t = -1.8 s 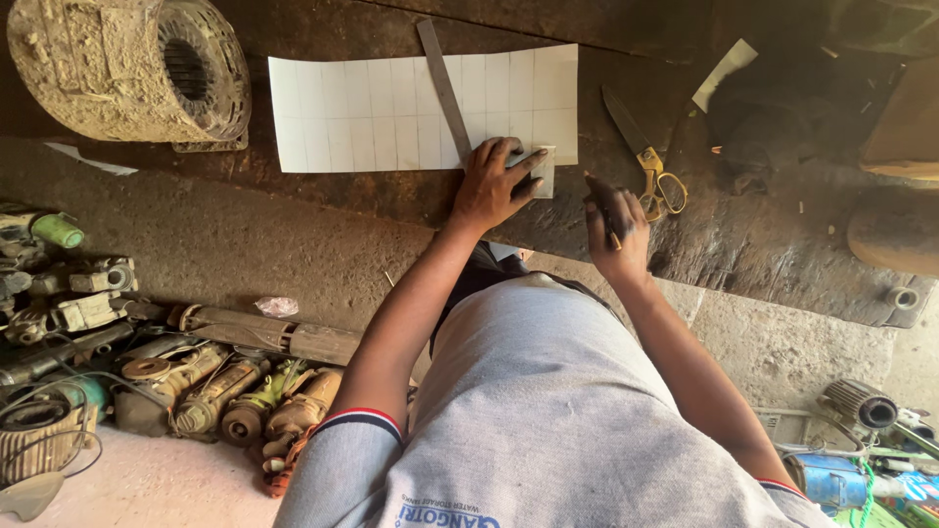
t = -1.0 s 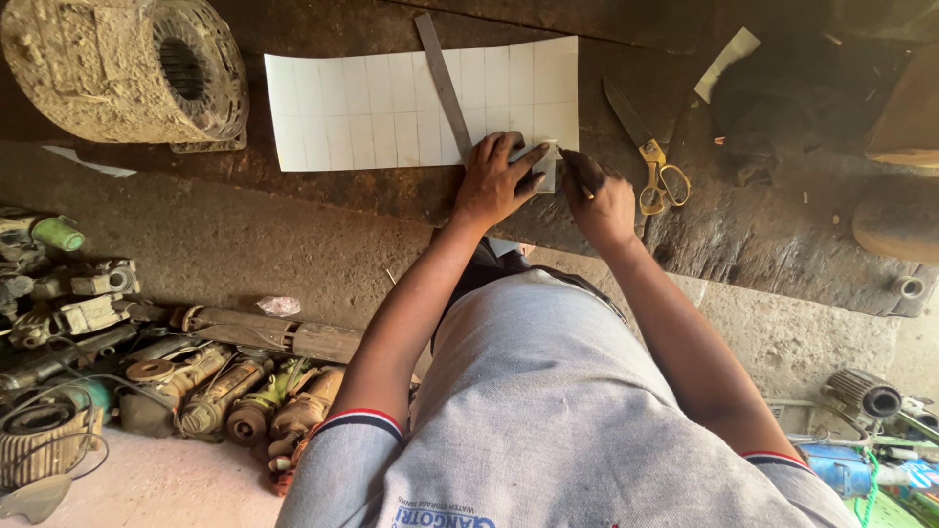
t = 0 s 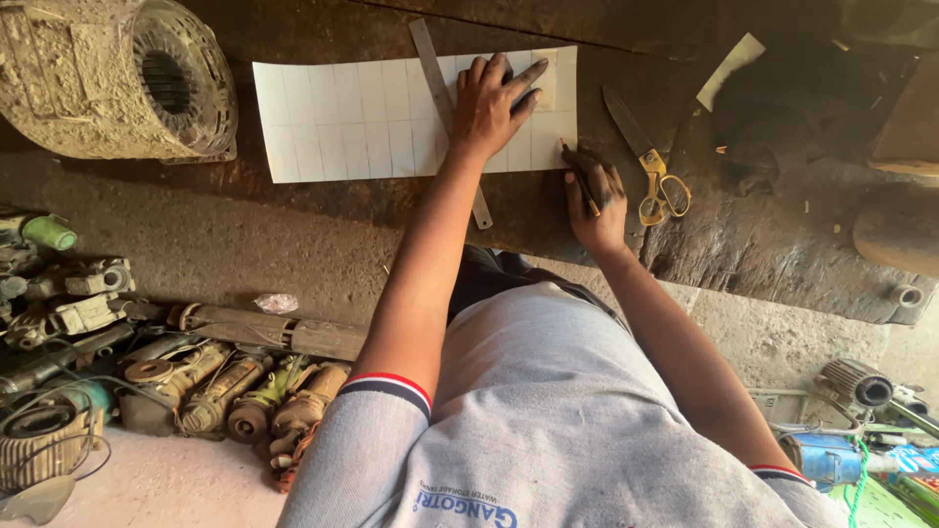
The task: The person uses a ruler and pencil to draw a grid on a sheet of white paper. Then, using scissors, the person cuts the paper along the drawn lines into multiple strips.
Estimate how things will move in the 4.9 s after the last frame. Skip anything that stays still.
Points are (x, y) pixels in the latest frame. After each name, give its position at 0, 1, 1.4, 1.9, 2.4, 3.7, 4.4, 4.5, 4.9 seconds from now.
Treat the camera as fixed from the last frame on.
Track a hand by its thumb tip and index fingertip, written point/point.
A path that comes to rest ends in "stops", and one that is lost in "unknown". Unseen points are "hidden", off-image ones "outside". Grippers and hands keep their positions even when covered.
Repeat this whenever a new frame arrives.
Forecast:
steel ruler: (450, 123) (450, 123) (450, 123) (497, 146) (543, 122) (548, 121) (551, 126) stops
pencil: (581, 180) (578, 93) (560, 95) (582, 183) (583, 183) (587, 180) (595, 194) (612, 188) (567, 181)
small rectangular paper template: (544, 82) (543, 72) (549, 80) (630, 115) stops
left hand: (535, 98)/(543, 62) (538, 98)/(546, 58) (517, 100)/(532, 68) (507, 172)/(495, 120) (542, 168)/(538, 83) (538, 173)/(538, 75) (539, 176)/(541, 78) (539, 176)/(543, 79) (532, 174)/(534, 78)
right hand: (572, 175)/(572, 157) (567, 86)/(565, 67) (556, 120)/(549, 98) (571, 193)/(567, 172) (553, 211)/(569, 172) (554, 210)/(576, 168) (579, 184)/(582, 167) (594, 172)/(593, 162) (560, 187)/(565, 181)

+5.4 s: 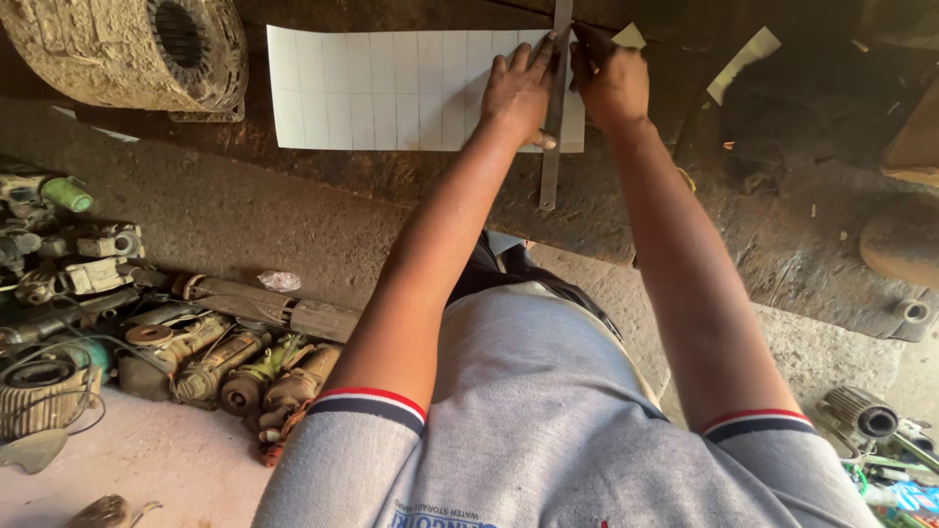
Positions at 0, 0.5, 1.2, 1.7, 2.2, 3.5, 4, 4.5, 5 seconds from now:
white gridded paper sheet: (425, 91) (425, 91) (425, 91) (480, 105) (513, 96) (530, 95) (532, 97) (533, 91) (529, 82)
steel ruler: (556, 100) (581, 95) (636, 119) stops
pencil: (587, 53) (617, 205) (585, 200) (574, 187) (570, 181) (496, 175) (450, 171) (426, 155) (608, 142)
left hand: (540, 150)/(547, 58) (569, 150)/(576, 56) (379, 169)/(361, 138) (350, 160)/(340, 134) (398, 137)/(383, 105) (375, 114)/(354, 76) stops
right hand: (573, 48)/(574, 24) (604, 206)/(606, 177) (579, 203)/(579, 186) (567, 189)/(569, 173) (565, 185)/(568, 167) (490, 178)/(490, 160) (446, 176)/(441, 160) (413, 160)/(409, 144) (602, 144)/(597, 117)

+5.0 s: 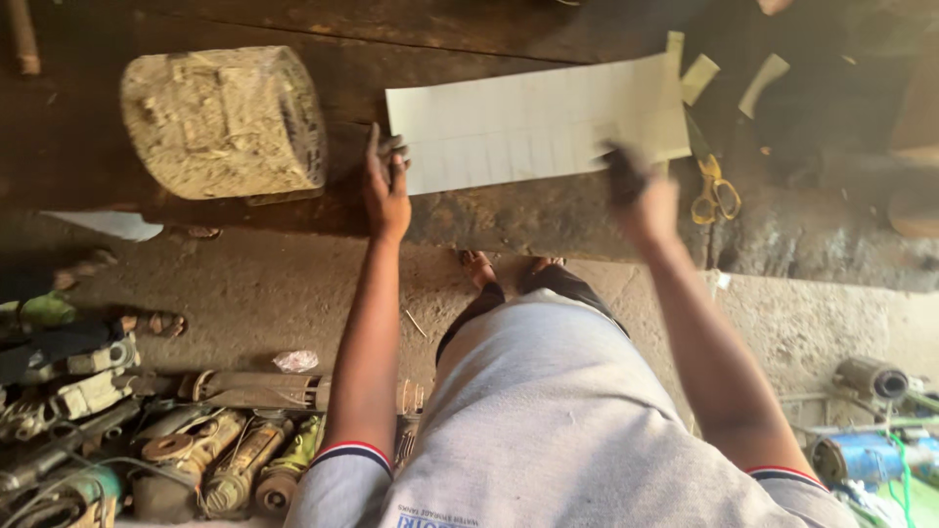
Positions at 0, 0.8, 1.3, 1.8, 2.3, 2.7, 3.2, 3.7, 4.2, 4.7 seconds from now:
white gridded paper sheet: (538, 125) (495, 138) (472, 145) (468, 143) (468, 143) (468, 139) (467, 138) stops
pencil: (619, 169) (708, 152) stops
brass-handled scissors: (709, 169) (724, 179) (672, 247) (626, 233) (625, 224) (625, 225) (623, 221) (619, 213) (614, 194) (610, 177)
left hand: (398, 158)/(376, 130) (428, 174)/(420, 152) (451, 166)/(421, 131) (507, 166)/(503, 124) (571, 151)/(551, 106) (572, 150)/(550, 106) (565, 145)/(551, 105) (559, 144)/(549, 105) stops
right hand: (614, 171)/(606, 148) (703, 210)/(716, 193) (655, 268)/(646, 273) (606, 255)/(605, 271) (605, 251)/(608, 268) (602, 249)/(604, 269) (602, 243)/(604, 261) (595, 239)/(600, 256) (594, 219)/(597, 232) (592, 201)/(598, 221)

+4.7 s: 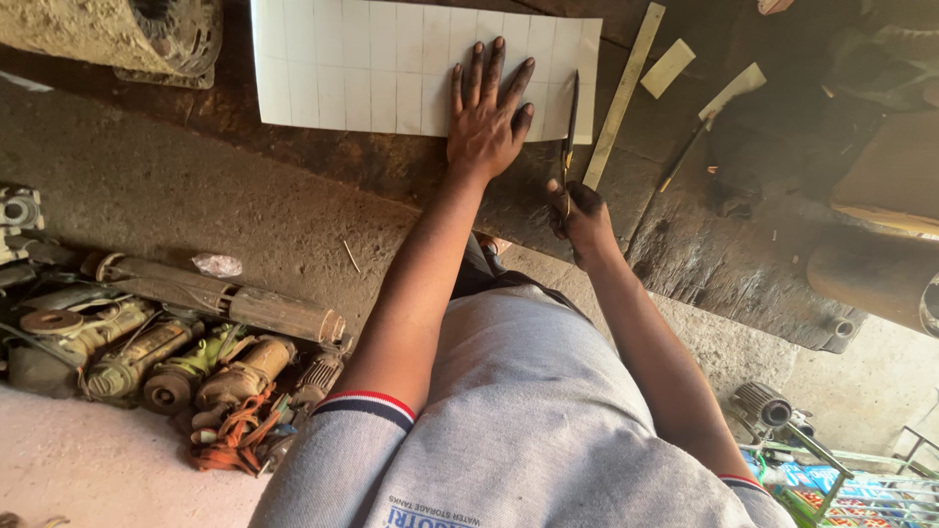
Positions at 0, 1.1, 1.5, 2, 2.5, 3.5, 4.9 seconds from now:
white gridded paper sheet: (425, 67) (422, 70) (421, 66) (417, 73) (410, 102) (460, 82) (488, 53)
brass-handled scissors: (568, 158) (573, 115) (577, 107) (611, 135) (625, 229) (551, 264) (515, 215)
left hand: (531, 106)/(530, 57) (530, 107)/(531, 58) (531, 106)/(533, 57) (530, 111)/(529, 63) (432, 116)/(410, 74) (451, 187)/(417, 162) (470, 89)/(448, 46)
right hand: (551, 182)/(553, 206) (556, 139)/(556, 156) (557, 130)/(560, 151) (590, 153)/(603, 180) (606, 257)/(608, 270) (557, 286)/(561, 300) (512, 238)/(513, 254)

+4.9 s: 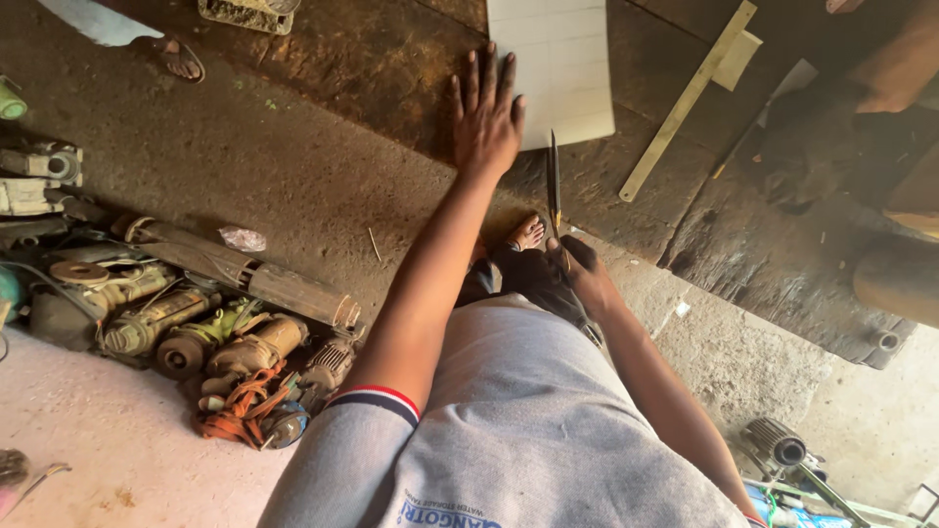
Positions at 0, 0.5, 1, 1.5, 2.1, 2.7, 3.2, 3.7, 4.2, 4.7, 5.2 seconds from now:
white gridded paper sheet: (550, 62) (551, 73) (555, 79) (555, 79) (555, 80) (554, 78) (552, 79) (555, 80) (552, 67) (554, 56) (556, 45)
brass-handled scissors: (556, 221) (558, 216) (560, 220) (559, 215) (558, 216) (555, 198) (554, 179) (554, 160) (551, 139) (554, 122) (554, 112)
right hand: (552, 243)/(549, 259) (552, 241)/(551, 259) (553, 246)/(550, 259) (553, 241)/(550, 255) (548, 244)/(550, 261) (546, 224)/(546, 240) (542, 207)/(546, 226) (547, 185)/(548, 203) (545, 163)/(547, 186) (544, 147)/(542, 164) (543, 137)/(544, 160)

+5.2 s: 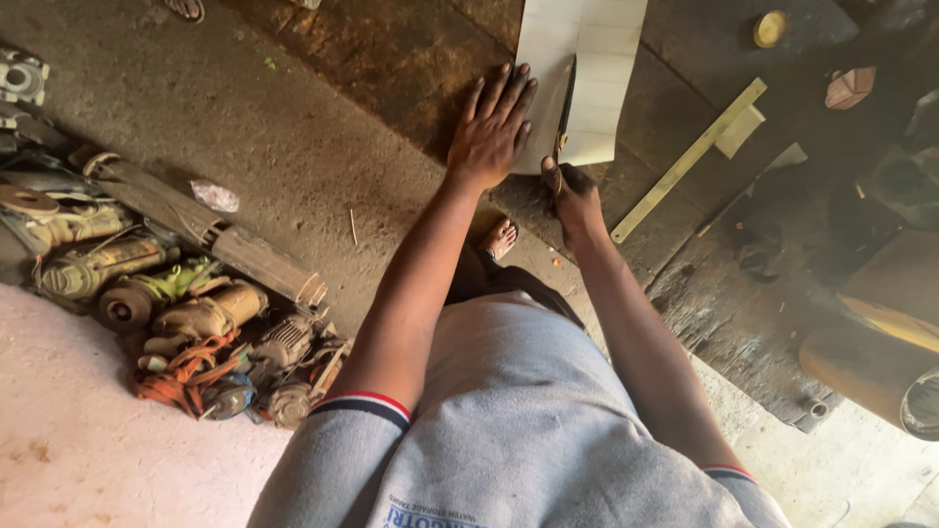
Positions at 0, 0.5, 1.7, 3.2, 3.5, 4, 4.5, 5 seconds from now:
white gridded paper sheet: (575, 73) (548, 54) (508, 42) (510, 33) (511, 31) (513, 21) (513, 10) (516, 8)
brass-handled scissors: (562, 138) (542, 155) (510, 152) (505, 98) (506, 98) (508, 77) (511, 51) (511, 25)
left hand: (529, 124)/(531, 80) (507, 83)/(480, 56) (482, 97)/(473, 61) (473, 72)/(465, 27) stops
right hand: (548, 160)/(544, 181) (528, 177)/(523, 195) (517, 174)/(505, 199) (492, 121)/(493, 151) (491, 120)/(496, 147) (492, 97)/(499, 128) (496, 72)/(500, 99) (500, 45)/(501, 72)

